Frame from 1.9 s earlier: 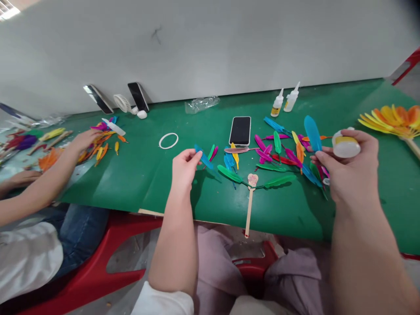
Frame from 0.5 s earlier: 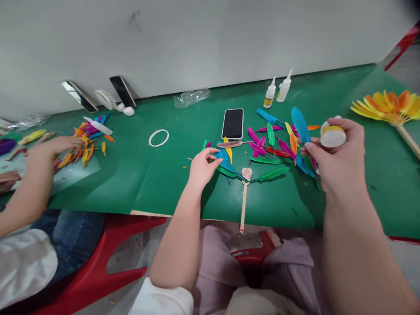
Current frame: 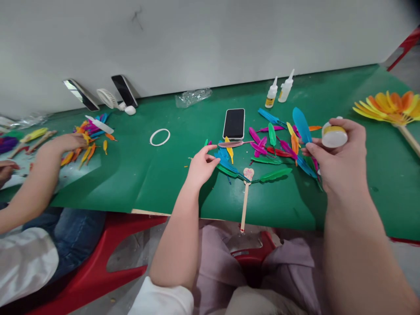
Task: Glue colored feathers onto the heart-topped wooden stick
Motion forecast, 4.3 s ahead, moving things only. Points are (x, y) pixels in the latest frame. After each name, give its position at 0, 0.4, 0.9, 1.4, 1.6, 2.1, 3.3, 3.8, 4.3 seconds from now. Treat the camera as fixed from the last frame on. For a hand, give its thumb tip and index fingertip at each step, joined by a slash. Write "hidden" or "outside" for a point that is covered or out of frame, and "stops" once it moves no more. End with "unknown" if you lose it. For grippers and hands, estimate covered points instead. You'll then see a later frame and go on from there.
glue bottle with yellow label: (334, 134) (334, 135) (332, 135) (331, 136) (331, 135) (332, 136) (318, 152) (334, 152) (357, 122)
long blue feather: (302, 127) (301, 127) (301, 127) (299, 127) (300, 128) (300, 128) (306, 167) (308, 162) (313, 136)
left hand: (219, 159)/(218, 147) (214, 149)/(219, 151) (218, 158)/(219, 148) (220, 157)/(222, 147) (220, 157)/(220, 144) (221, 157)/(222, 143) (216, 146)/(216, 141) (207, 145)/(211, 141) (211, 156)/(223, 152)
right hand: (305, 147)/(332, 122) (304, 147)/(332, 121) (303, 148)/(330, 121) (302, 148)/(328, 122) (303, 148)/(329, 123) (303, 148)/(329, 122) (305, 170)/(309, 151) (324, 166)/(323, 150) (332, 141)/(354, 113)

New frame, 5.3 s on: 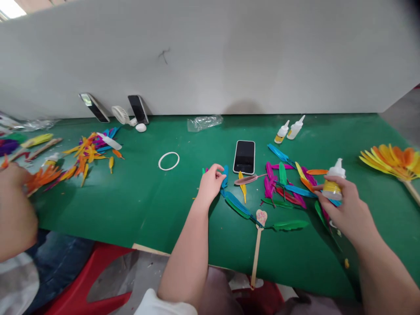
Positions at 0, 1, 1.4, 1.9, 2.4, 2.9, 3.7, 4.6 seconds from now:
glue bottle with yellow label: (333, 183) (304, 189) (312, 194) (316, 196) (320, 198) (313, 199) (310, 201) (315, 199)
long blue feather: (237, 204) (243, 209) (245, 211) (244, 208) (245, 208) (245, 209) (244, 210) (234, 199)
long blue feather: (333, 201) (280, 215) (282, 213) (288, 213) (288, 216) stops
small blue feather: (224, 178) (219, 194) stops
left hand: (224, 176)/(224, 172) (265, 202)/(269, 192) (248, 196)/(253, 192) (242, 193)/(247, 188) (241, 193)/(246, 188) (243, 195)/(249, 192) (242, 195)/(247, 194) (227, 186)/(230, 184)
right hand: (318, 194)/(324, 178) (290, 203)/(294, 185) (295, 204)/(303, 189) (302, 202)/(307, 188) (310, 198)/(311, 190) (295, 210)/(304, 193) (296, 211)/(300, 195) (299, 209)/(306, 193)

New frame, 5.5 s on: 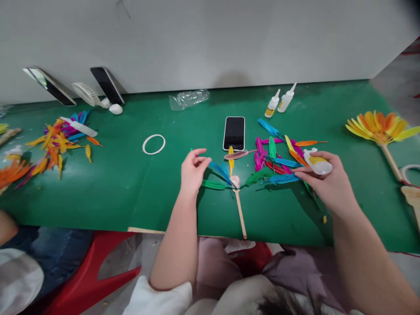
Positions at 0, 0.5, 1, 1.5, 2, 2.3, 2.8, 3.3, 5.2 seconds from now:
glue bottle with yellow label: (318, 164) (315, 168) (268, 226) (244, 230) (276, 230) outside outside outside hidden
heart-topped wooden stick with green feathers: (239, 207) (244, 213) (248, 227) (253, 218) stops
long blue feather: (220, 172) (228, 178) (241, 182) (238, 180) (224, 155) (220, 157) stops
long blue feather: (282, 179) (285, 187) (258, 255) (240, 256) (260, 250) (364, 173) (408, 169) (399, 171) hidden
long blue feather: (285, 162) (285, 162) (285, 162) (285, 162) (285, 162) (285, 162) (286, 152) (287, 141) (250, 181)
left hand: (210, 159)/(206, 151) (221, 163)/(219, 157) (235, 172)/(234, 161) (233, 169)/(232, 160) (216, 151)/(212, 145) (269, 153)/(268, 148) (287, 165)/(288, 160) (299, 144)/(292, 147) (250, 174)/(245, 176)
right hand: (297, 173)/(312, 156) (296, 177)/(307, 160) (268, 225)/(264, 220) (246, 236)/(236, 234) (270, 238)/(266, 231) (392, 168)/outside outside outside unknown

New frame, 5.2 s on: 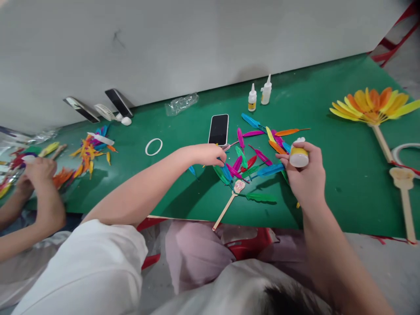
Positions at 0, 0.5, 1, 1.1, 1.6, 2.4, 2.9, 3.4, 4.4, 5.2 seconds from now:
glue bottle with yellow label: hidden (272, 169) (269, 174) (269, 176) (266, 178) (267, 168) (233, 176) (273, 161) (271, 169) (263, 171)
heart-topped wooden stick with green feathers: (228, 204) (228, 204) (228, 204) (228, 204) (228, 206) (241, 207) (238, 211) stops
long blue feather: hidden (254, 183) (252, 188) (250, 188) (250, 190) (258, 186) (270, 174) (285, 160) hidden (215, 163)
long blue feather: (227, 172) (225, 171) (226, 173) (225, 171) (222, 171) (222, 171) (222, 171) (217, 168) (214, 176) (202, 174)
left hand: (224, 165)/(222, 167) (221, 166)/(219, 168) (223, 166)/(222, 165) (223, 161)/(223, 159) (215, 219)/(208, 235) (237, 232)/(238, 239) (236, 197)/(238, 193) (215, 166)/(215, 171) (207, 173)/(210, 177) (191, 173)/(195, 178)

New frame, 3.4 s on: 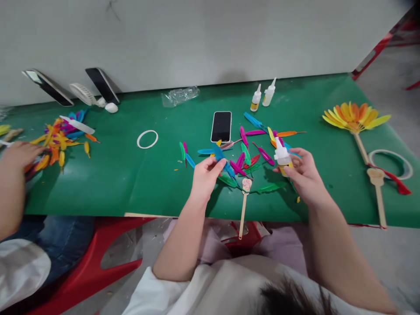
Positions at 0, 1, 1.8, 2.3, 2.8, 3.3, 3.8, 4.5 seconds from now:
glue bottle with yellow label: (283, 158) (275, 167) stops
heart-topped wooden stick with green feathers: (244, 207) (244, 207) (244, 207) (244, 208) (228, 205) (224, 204) stops
long blue feather: (295, 157) hidden (222, 159) (241, 217) (217, 217) (236, 185) (242, 172) (243, 174)
long blue feather: (224, 164) (218, 172) (207, 170) (221, 170) (208, 169) (203, 168) (208, 173) (210, 174)
left hand: (227, 161)/(226, 166) (216, 168)/(217, 173) (200, 168)/(202, 174) (217, 169)/(217, 172) (208, 169)/(206, 172) (202, 168)/(200, 163) (207, 171)/(206, 158) (208, 172)/(208, 158)
right hand: (284, 168)/(288, 149) (263, 171)/(272, 166) (224, 163)/(223, 153) (244, 207)/(247, 215) (222, 209)/(222, 212) (236, 179)/(238, 182) (245, 167)/(249, 154) (249, 170)/(249, 156)

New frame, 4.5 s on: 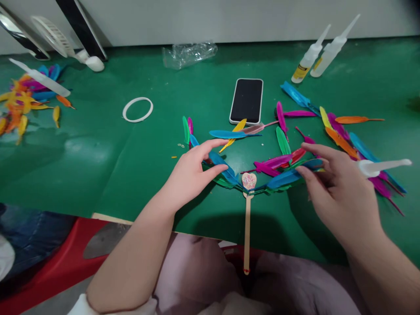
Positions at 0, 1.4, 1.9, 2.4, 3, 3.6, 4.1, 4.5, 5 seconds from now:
long blue feather: (287, 177) hidden hidden hidden (270, 170) (263, 253) (258, 246) (260, 248) (260, 250)
long blue feather: (224, 169) (221, 176) (218, 175) (215, 176) (214, 177) (205, 185) (202, 192) (202, 196) (197, 196)
left hand: (226, 166)/(227, 143) (214, 156)/(218, 160) (215, 165)/(217, 158) (211, 165)/(215, 157) (210, 165)/(214, 155) (198, 174)/(204, 167) (190, 184)/(196, 175) (188, 189)/(196, 180) (170, 186)/(178, 171)

